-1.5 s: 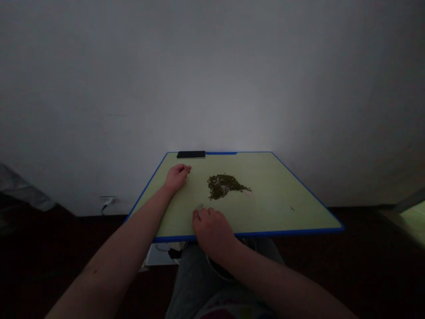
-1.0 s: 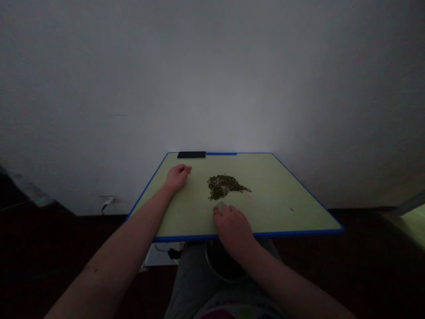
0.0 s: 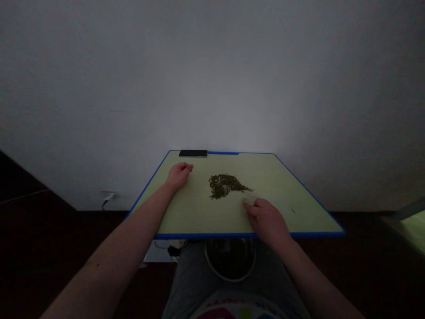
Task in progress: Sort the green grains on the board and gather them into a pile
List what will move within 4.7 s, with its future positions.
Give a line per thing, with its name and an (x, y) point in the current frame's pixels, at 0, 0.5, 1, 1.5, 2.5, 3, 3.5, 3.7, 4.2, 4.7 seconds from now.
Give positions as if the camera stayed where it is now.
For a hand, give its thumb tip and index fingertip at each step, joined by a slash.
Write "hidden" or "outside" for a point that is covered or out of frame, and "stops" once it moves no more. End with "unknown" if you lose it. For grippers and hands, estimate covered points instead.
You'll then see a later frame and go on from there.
clear plastic protractor: (248, 199) (250, 198) (226, 205) (245, 200) (233, 194) stops
right hand: (251, 211)/(244, 205) (252, 205)/(245, 200) (226, 213)/(225, 215) (245, 208)/(241, 204) (236, 199)/(231, 195) (234, 199)/(229, 197) (236, 199)/(230, 195) (241, 200)/(235, 197) (238, 199)/(233, 196) (237, 198)/(232, 194)

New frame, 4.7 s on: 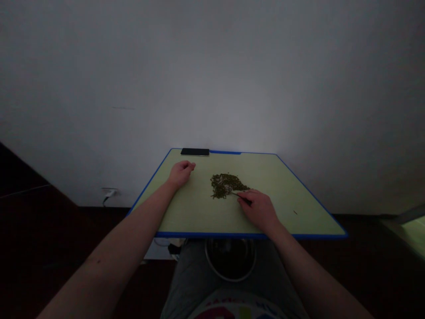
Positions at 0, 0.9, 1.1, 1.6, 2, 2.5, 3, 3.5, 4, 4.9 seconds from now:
clear plastic protractor: (236, 193) (234, 193) (232, 191) (224, 189) (223, 193) (222, 196) (223, 191) (222, 191) (221, 192) (220, 193)
right hand: (240, 198)/(235, 194) (235, 197)/(230, 193) (232, 195)/(229, 191) (225, 190)/(222, 187) (227, 194)/(222, 191) (227, 196)/(222, 193) (229, 194)/(225, 190) (227, 195)/(224, 191) (225, 192)/(222, 188) (223, 192)/(219, 188)

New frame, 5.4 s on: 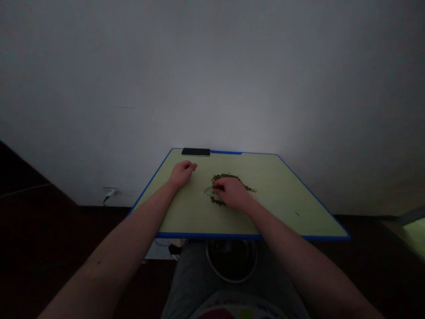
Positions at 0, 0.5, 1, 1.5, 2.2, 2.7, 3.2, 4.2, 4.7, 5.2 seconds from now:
clear plastic protractor: (212, 192) (214, 202) (225, 205) (235, 217) (241, 224) (243, 226) (249, 227) (199, 208) (214, 217) (228, 221)
right hand: (216, 190)/(212, 189) (219, 200)/(214, 199) (231, 202)/(227, 200) (238, 213)/(237, 214) (247, 224)/(248, 229) (249, 226)/(246, 230) (254, 225)/(248, 224) (202, 206)/(193, 202) (216, 214)/(208, 210) (232, 219)/(225, 211)

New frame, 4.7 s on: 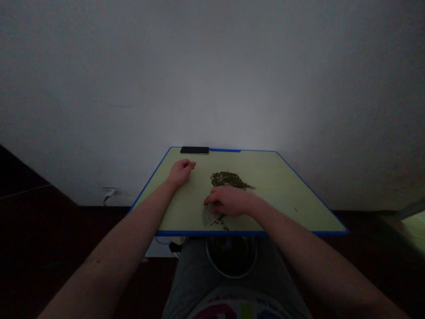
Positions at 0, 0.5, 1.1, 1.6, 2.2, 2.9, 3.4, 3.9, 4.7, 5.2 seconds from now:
clear plastic protractor: (211, 214) (226, 217) (233, 221) (236, 221) (240, 223) (223, 210) (214, 220) (225, 221) (231, 223) (236, 223)
right hand: (213, 211)/(206, 206) (229, 215)/(223, 208) (237, 219)/(234, 215) (242, 220)/(241, 219) (245, 223)/(242, 216) (226, 208)/(224, 202) (219, 218)/(212, 211) (228, 220)/(222, 212) (236, 220)/(235, 219) (242, 224)/(242, 225)

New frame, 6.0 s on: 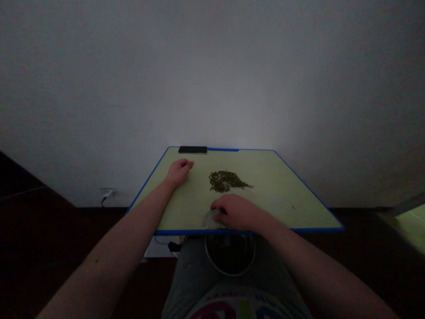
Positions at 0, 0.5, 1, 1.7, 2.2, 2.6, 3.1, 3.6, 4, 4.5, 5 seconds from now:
clear plastic protractor: (212, 220) (219, 220) (226, 220) (244, 217) (247, 216) (239, 206) (241, 195) (249, 193) (234, 195) (247, 193) (251, 192)
right hand: (218, 219)/(214, 213) (222, 219)/(219, 213) (231, 221)/(230, 219) (249, 216)/(244, 209) (254, 219)/(250, 222) (246, 215)/(239, 211) (248, 204)/(240, 196) (253, 205)/(246, 198) (239, 202)/(233, 196) (250, 202)/(244, 195) (254, 202)/(248, 194)

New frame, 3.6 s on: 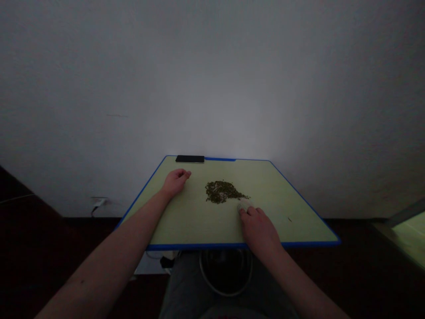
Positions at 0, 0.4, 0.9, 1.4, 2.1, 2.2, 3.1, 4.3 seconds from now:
clear plastic protractor: (243, 206) (229, 209) (241, 206) (245, 205) (245, 203) (244, 202) (243, 203) (243, 205)
right hand: (247, 220)/(241, 212) (233, 217)/(227, 210) (244, 216)/(238, 208) (248, 216)/(243, 208) (249, 212)/(242, 205) (247, 209)/(241, 203) (248, 210)/(241, 205) (248, 214)/(241, 208)

